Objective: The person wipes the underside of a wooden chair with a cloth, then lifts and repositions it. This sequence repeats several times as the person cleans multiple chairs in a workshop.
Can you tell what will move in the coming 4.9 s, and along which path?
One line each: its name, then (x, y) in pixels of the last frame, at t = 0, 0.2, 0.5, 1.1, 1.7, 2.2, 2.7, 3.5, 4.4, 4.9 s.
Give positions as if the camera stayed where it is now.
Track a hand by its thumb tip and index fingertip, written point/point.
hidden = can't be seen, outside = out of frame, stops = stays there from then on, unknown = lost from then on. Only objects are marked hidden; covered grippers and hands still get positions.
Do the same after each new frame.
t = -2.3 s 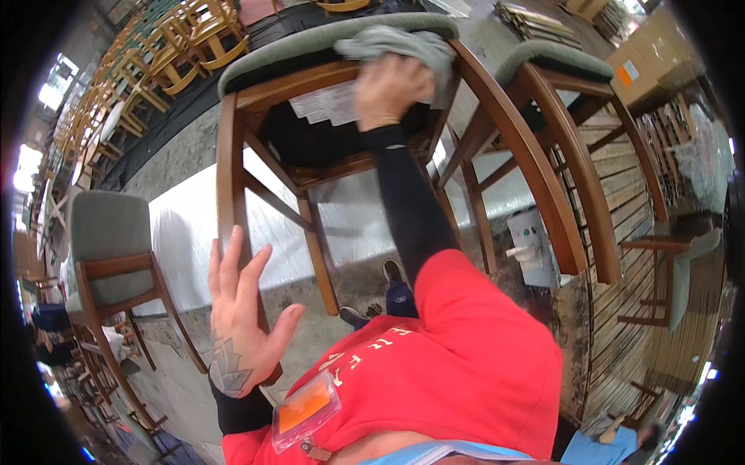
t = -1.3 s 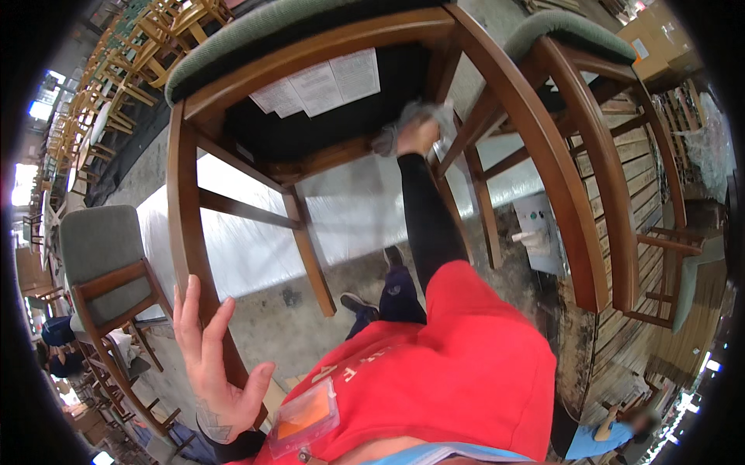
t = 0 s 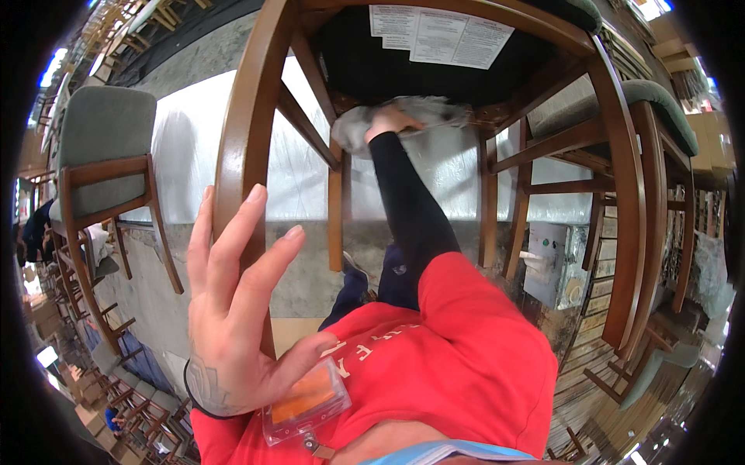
grey cloth: (390, 119) (331, 126) (373, 88) (375, 131) (311, 50) (320, 96) (326, 126) (380, 128) (357, 100) (447, 99)
left hand: (343, 330)/(287, 237) (328, 326)/(273, 241) (343, 329)/(285, 234) (342, 330)/(291, 233) (338, 333)/(281, 237) (337, 339)/(279, 238) unknown
right hand: (382, 120)/(398, 113) (325, 129)/(334, 128) (323, 97)/(315, 88) (394, 144)/(395, 132) (313, 99)/(300, 89) (323, 129)/(321, 125) (332, 142)/(331, 141) (385, 131)/(385, 118) (338, 113)/(352, 98) (441, 122)/(446, 109)

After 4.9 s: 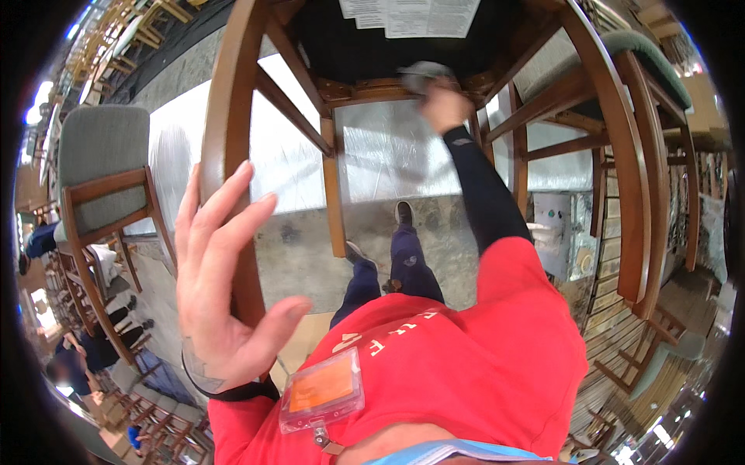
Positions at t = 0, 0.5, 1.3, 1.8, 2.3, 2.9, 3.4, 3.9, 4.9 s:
grey cloth: (425, 78) (383, 92) (465, 86) (452, 91) (471, 60) (480, 18) (367, 10) (303, 26) (315, 15)
left hand: (317, 302)/(261, 200) (323, 300)/(262, 201) (308, 292)/(256, 203) (308, 289)/(256, 200) (298, 280)/(262, 205) (293, 284)/(263, 215) (305, 288)/(274, 219) (311, 280)/(281, 205) (320, 280)/(287, 206)
right hand: (422, 100)/(426, 87) (377, 108)/(383, 94) (456, 94)/(465, 80) (442, 108)/(449, 96) (483, 65)/(483, 59) (495, 19)/(480, 4) outside (283, 26)/(323, 9) (288, 28)/(315, 10)

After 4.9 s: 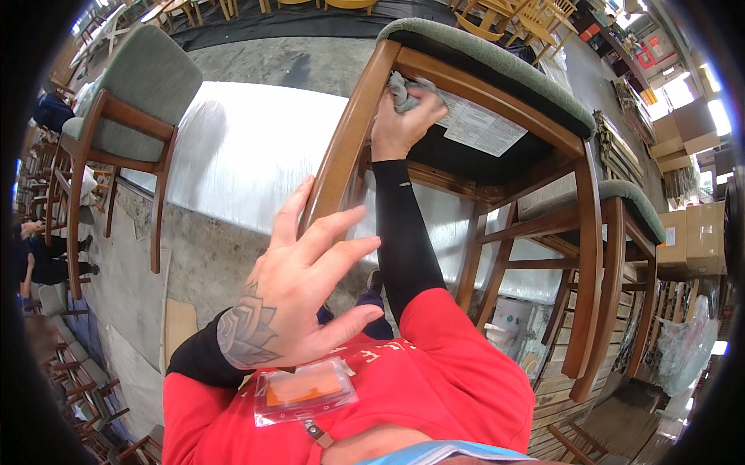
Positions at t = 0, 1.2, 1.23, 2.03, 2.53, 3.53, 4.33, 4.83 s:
grey cloth: (410, 93) (373, 130) (367, 133) (513, 149) (495, 142) (379, 146) (377, 151) (382, 159)
left hand: (366, 310)/(369, 247) (343, 306)/(358, 246) (336, 305)/(353, 246) (340, 295)/(342, 241) (332, 293)/(338, 244) (368, 310)/(347, 222) (372, 313)/(350, 229) (367, 307)/(352, 228)
right hand: (385, 92)/(412, 89) (391, 98)/(409, 107) (389, 106)/(407, 113) (557, 159)/(552, 145) (546, 147)/(537, 140) (372, 161)/(379, 149) (369, 161)/(376, 152) (379, 166)/(386, 159)

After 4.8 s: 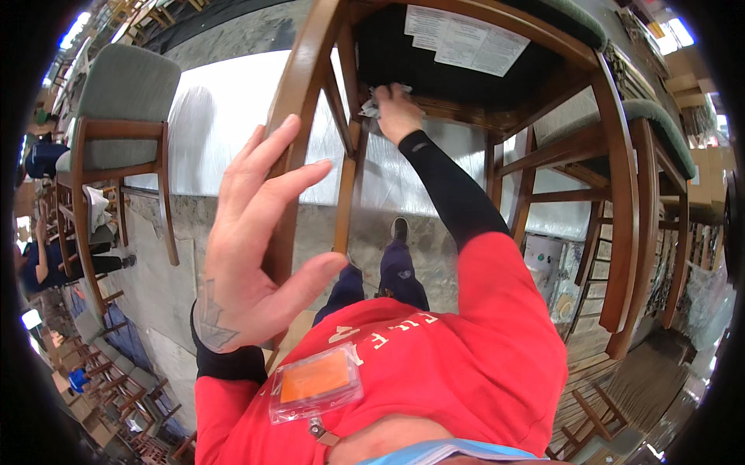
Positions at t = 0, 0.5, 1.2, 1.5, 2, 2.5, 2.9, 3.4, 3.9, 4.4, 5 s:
grey cloth: (376, 101) (369, 100) (412, 105) (483, 125) (483, 128) (398, 137) (385, 164) (411, 172) stops
wooden chair with green padded seat: (611, 163) (611, 163) (611, 163) (611, 163) (611, 163) (611, 163) (611, 163) (611, 163) (611, 163) (664, 244) (655, 207)
left hand: (343, 263)/(313, 172) (352, 271)/(317, 177) (331, 260)/(315, 177) (326, 259)/(312, 175) (320, 252)/(295, 175) (311, 241)/(293, 167) (267, 182)/(280, 138) (182, 188)/(199, 151) (600, 328)/(596, 315) (638, 284)/(632, 285) (648, 317)/(642, 307)
right hand: (371, 107)/(378, 100) (355, 111)/(360, 109) (407, 117)/(408, 113) (501, 122)/(520, 129) (487, 125)/(513, 128) (405, 135)/(413, 125) (396, 209)/(396, 195) (457, 383)/(457, 384) (518, 350)/(520, 343) (625, 316)/(623, 304) (674, 170)/(662, 160)

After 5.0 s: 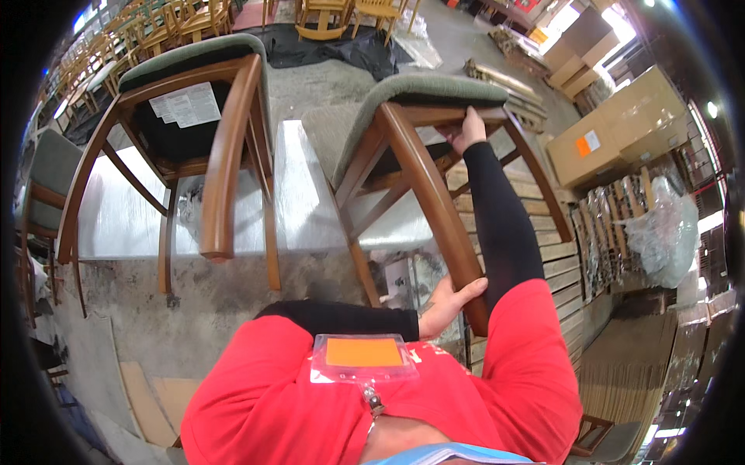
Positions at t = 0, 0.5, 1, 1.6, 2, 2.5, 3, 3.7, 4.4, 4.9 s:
wooden chair with green padded seat: (186, 130) (186, 130) (186, 130) (186, 130) (186, 130) (186, 130) (186, 130) (187, 136) (326, 131) (374, 137)
wooden chair with green padded seat: (419, 145) (401, 157) (412, 146) (536, 206) (585, 225) (586, 252) (586, 244) stops
left hand: (481, 277)/(479, 271) (270, 125)/(280, 132) (316, 131)/(320, 141) (422, 96)/(429, 98) (586, 147)/(582, 138) (558, 243)/(557, 233) (237, 327)/(231, 342) (80, 224)/(78, 231) (206, 259)/(197, 242) (284, 244)/(261, 217)
right hand: (465, 103)/(451, 104) (446, 101)/(433, 105) (455, 115)/(441, 126) (611, 220)/(601, 213) (602, 262)/(598, 258) (588, 268)/(586, 264) (495, 290)/(495, 287) (227, 131)/(228, 144) (461, 164)/(438, 163) (508, 174)/(485, 172)

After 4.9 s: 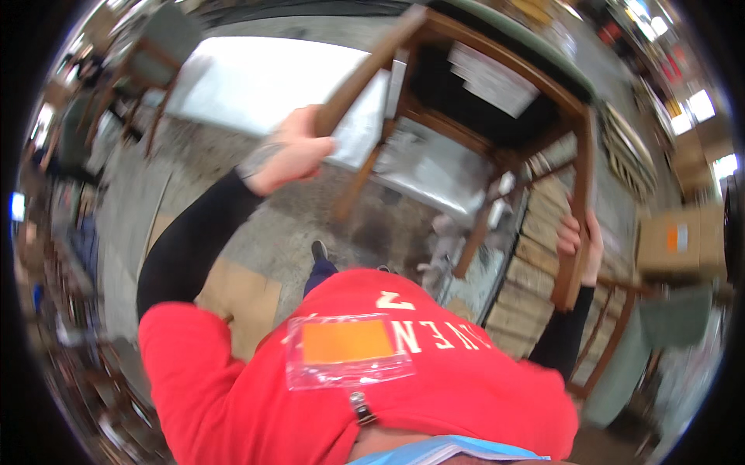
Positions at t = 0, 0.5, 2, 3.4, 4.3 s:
wooden chair with green padded seat: (477, 102) (460, 102) stops
wooden chair with green padded seat: (151, 58) (151, 58) (150, 52) (240, 39) (309, 26)
left hand: (334, 142)/(331, 115) (263, 221)/(277, 229) (83, 131)/(82, 133) (116, 64)/(135, 57) (253, 31)/(260, 36)
right hand: (592, 212)/(571, 196) (414, 258)/(417, 256) (114, 72)/(120, 78) (232, 71)/(266, 61) (317, 129)/(343, 129)

